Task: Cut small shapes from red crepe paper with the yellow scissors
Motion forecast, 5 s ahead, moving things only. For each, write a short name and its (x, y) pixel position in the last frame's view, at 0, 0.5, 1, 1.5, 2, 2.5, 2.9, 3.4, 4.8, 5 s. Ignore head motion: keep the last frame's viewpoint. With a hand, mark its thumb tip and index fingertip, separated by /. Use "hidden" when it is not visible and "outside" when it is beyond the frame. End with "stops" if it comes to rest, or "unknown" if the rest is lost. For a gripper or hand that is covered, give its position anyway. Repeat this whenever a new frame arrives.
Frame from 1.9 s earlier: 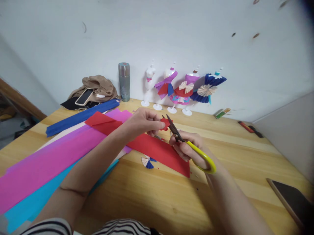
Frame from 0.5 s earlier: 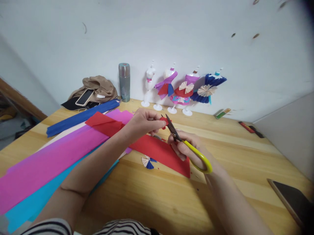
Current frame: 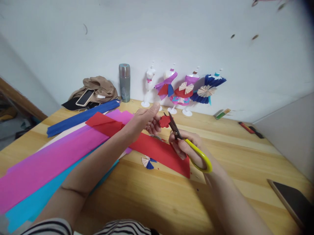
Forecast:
scissors with yellow and red handles: (184, 143) (184, 146) (173, 156) (163, 166) stops
small red crepe paper shape: (164, 121) (163, 119) (154, 125) (162, 156) (157, 171) (154, 170) (154, 170) (153, 171) (153, 173) (154, 174)
left hand: (163, 103)/(162, 124) (166, 119)/(164, 125) (157, 125)/(152, 130) (162, 161)/(156, 166) (158, 169)/(154, 175) (155, 164)/(151, 172) (155, 170)/(153, 173) (152, 171)/(152, 174) unknown
right hand: (176, 139)/(171, 143) (174, 140)/(171, 144) (164, 154)/(168, 147) (169, 155)/(164, 150) (155, 172)/(160, 172) (155, 169)/(160, 171) (153, 170)/(158, 171) (154, 172)/(156, 171) (153, 171)/(158, 175) (154, 170)/(157, 173)

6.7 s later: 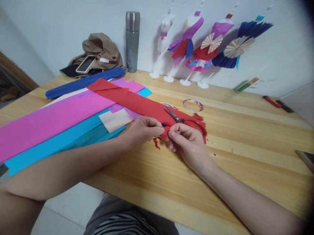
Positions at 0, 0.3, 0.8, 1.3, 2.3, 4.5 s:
small red crepe paper shape: (165, 133) (165, 134) (164, 134) (166, 133) (168, 129) (156, 113)
left hand: (164, 131)/(162, 137) (164, 132)/(160, 139) (166, 120)/(160, 134) (166, 132)/(164, 137) (168, 128)/(165, 132) (157, 110)/(152, 113)
right hand: (167, 130)/(170, 136) (165, 131)/(170, 136) (165, 133)/(170, 138) (167, 133)/(169, 136) (177, 127)/(181, 131) unknown

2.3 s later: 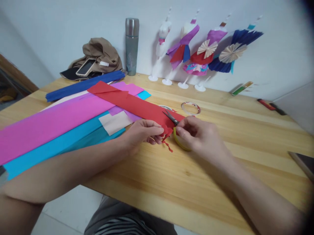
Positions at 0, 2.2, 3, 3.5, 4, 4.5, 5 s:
scissors with yellow and red handles: (179, 127) hidden (176, 145) (178, 144) stops
small red crepe paper shape: (166, 132) (155, 116) (160, 121) stops
left hand: (166, 131)/(164, 135) (156, 113)/(151, 117) (161, 120)/(159, 125) (163, 122)/(161, 127) stops

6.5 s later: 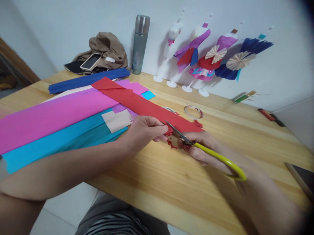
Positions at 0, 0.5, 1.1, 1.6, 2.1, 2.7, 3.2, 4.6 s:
scissors with yellow and red handles: (195, 146) (194, 146) (194, 145) (192, 144) (191, 145) (191, 144) (191, 144) (189, 143)
left hand: (170, 128)/(166, 135) (169, 128)/(166, 133) (167, 123)/(163, 129) (171, 126)/(161, 136) (168, 128)/(156, 135) (167, 125)/(158, 133) (165, 124)/(157, 133) (168, 127)/(164, 135)
right hand: (186, 150)/(189, 154) (182, 150)/(187, 154) (182, 148)/(189, 154) (178, 146)/(184, 151) (177, 148)/(184, 153) (177, 147)/(185, 153) (180, 143)/(183, 151) (180, 141)/(181, 150)

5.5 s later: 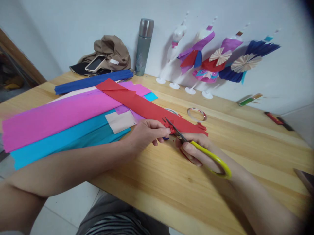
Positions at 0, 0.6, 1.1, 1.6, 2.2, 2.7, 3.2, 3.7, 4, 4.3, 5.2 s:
scissors with yellow and red handles: (191, 146) (192, 146) (191, 146) (195, 143) (170, 164) stops
small red crepe paper shape: (170, 129) (170, 129) (169, 129) (153, 101) (164, 118) (167, 125) (174, 134) (174, 139) (174, 138) (175, 140) (174, 136)
thin red crepe paper trimming: hidden hidden hidden (179, 113) (179, 113) (204, 125) (210, 127) stops
left hand: (171, 130)/(169, 136) (171, 131)/(169, 136) (170, 130)/(168, 136) (155, 103)/(152, 110) (167, 120)/(162, 126) (170, 127)/(163, 133) (175, 137)/(167, 140) (175, 143)/(167, 146) (176, 143)/(167, 145) (176, 144)/(166, 145) (176, 142)/(165, 147)
right hand: (180, 146)/(184, 154) (179, 146)/(182, 153) (179, 144)/(185, 155) (176, 143)/(186, 148) (176, 143)/(172, 145) (204, 120)/(198, 121) (179, 135)/(177, 138) (170, 145)/(181, 146) (170, 142)/(178, 143) (180, 133)/(178, 141) (178, 130)/(175, 134)

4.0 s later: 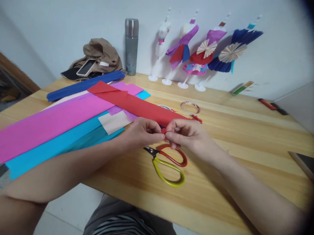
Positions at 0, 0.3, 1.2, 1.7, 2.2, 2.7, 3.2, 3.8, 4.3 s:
left hand: (167, 138)/(159, 141) (167, 139)/(158, 141) (167, 137)/(157, 143) (165, 138)/(162, 142) (164, 138)/(158, 145) (170, 136)/(162, 140) (166, 137)/(160, 140) (165, 133)/(161, 133) (166, 135)/(161, 136)
right hand: (159, 137)/(169, 138) (168, 128)/(169, 135) (167, 126)/(166, 130) (165, 128)/(170, 133) (164, 131)/(165, 131) (165, 128)/(170, 134) (164, 130)/(170, 135) (164, 131)/(165, 132) (171, 127)/(174, 130)

